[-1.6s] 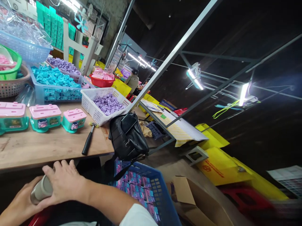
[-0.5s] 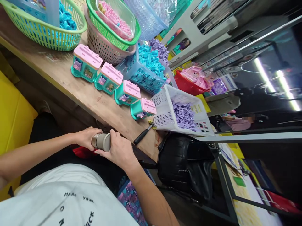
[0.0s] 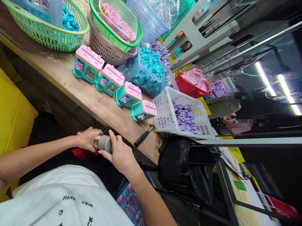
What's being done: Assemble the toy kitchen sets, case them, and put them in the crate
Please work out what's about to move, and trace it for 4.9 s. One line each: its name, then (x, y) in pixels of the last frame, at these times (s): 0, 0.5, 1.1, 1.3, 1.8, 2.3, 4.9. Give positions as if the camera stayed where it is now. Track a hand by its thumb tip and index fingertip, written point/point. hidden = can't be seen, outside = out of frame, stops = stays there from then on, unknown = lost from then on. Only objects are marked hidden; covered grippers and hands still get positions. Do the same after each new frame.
steel flask with grey lid: (101, 143) (99, 146) (99, 147) (100, 146) (94, 149) (95, 140) hidden
left hand: (95, 151)/(102, 138) (93, 151)/(100, 140) (91, 154)/(98, 143) (90, 152)/(99, 141) (85, 153)/(95, 144) (89, 147)/(95, 139) (111, 106)/(125, 98)
right hand: (99, 150)/(110, 132) (103, 153)/(109, 135) (96, 160)/(106, 134) (99, 161)/(108, 145) (93, 159)/(97, 139) (92, 151)/(101, 132) unknown

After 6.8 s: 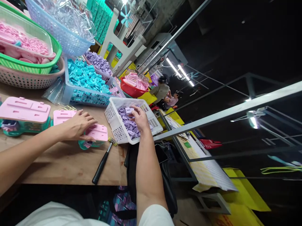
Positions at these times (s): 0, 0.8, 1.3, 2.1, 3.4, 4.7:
small blue plastic toy part: hidden (91, 80) (99, 124) (95, 125) (95, 129) (95, 129)
small blue plastic toy part: hidden hidden hidden hidden (83, 80) (64, 114)
left hand: (95, 139)/(97, 125) (89, 82)/(92, 76) (98, 127)/(94, 126) (93, 129)/(90, 127) (78, 84)/(80, 82) (65, 111)/(59, 112)
right hand: (132, 111)/(130, 107) (92, 80)/(91, 82) (98, 127)/(96, 130) (96, 126)/(92, 129) (81, 83)/(78, 83) (65, 116)/(64, 115)

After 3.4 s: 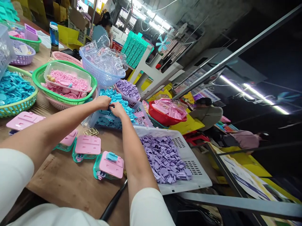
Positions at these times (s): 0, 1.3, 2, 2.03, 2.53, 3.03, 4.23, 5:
small blue plastic toy part: (110, 105) (88, 137) (87, 140) stops
small blue plastic toy part: hidden hidden hidden hidden hidden (64, 127) (62, 132) (59, 136)
left hand: (106, 109)/(107, 107) (89, 137)/(84, 136) (86, 139)/(82, 139) (87, 139)/(83, 139) (90, 105)/(90, 102) (61, 126)/(63, 126) (66, 128)/(66, 125) (41, 115)/(42, 115)
right hand: (109, 108)/(106, 107) (88, 141)/(87, 139) (90, 132)/(90, 131) (92, 127)/(91, 127) (100, 107)/(100, 109) (65, 130)/(65, 131) (121, 111)/(123, 108) (34, 121)/(42, 118)

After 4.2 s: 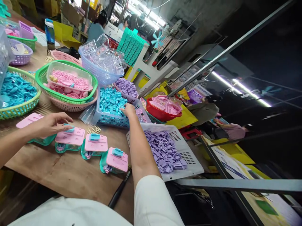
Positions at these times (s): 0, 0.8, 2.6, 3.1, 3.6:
left hand: (74, 126)/(72, 124) (49, 114)/(49, 114) (144, 132)/(145, 133) (149, 148)/(149, 149) (157, 154)/(156, 150)
right hand: (122, 108)/(124, 105) (43, 120)/(49, 117) (156, 146)/(152, 141) (165, 144)/(161, 141) (164, 140)/(161, 139)

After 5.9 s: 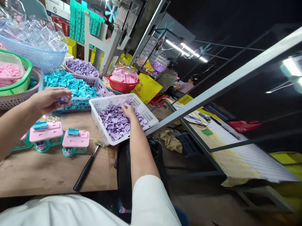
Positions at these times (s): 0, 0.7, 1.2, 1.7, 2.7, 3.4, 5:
small purple plastic toy part: hidden hidden (107, 107) (85, 126) (85, 134) hidden (78, 136)
handful of purple plastic toy parts: (62, 100) (49, 127) (67, 124) (80, 121) hidden (42, 114) hidden
small purple plastic toy part: hidden hidden hidden hidden hidden (53, 114) (2, 123)
left hand: (72, 94)/(70, 94) (61, 123)/(59, 123) (81, 118)/(79, 123) (86, 130)/(84, 129) (83, 138)/(81, 133) (52, 120)/(56, 117) outside/(16, 125)
right hand: (122, 107)/(121, 108) (116, 114)/(115, 111) (104, 110)/(105, 105) (88, 127)/(89, 122) (85, 134)/(84, 134) (46, 117)/(52, 114) outside/(6, 123)

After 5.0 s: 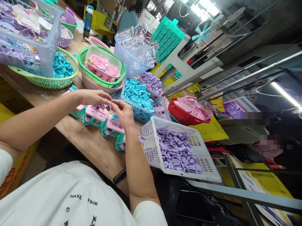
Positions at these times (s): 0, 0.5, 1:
small purple plastic toy part: (110, 102) (108, 106) (107, 107)
right hand: (110, 102)/(108, 102) (106, 108)/(104, 109) (108, 109)/(106, 112)

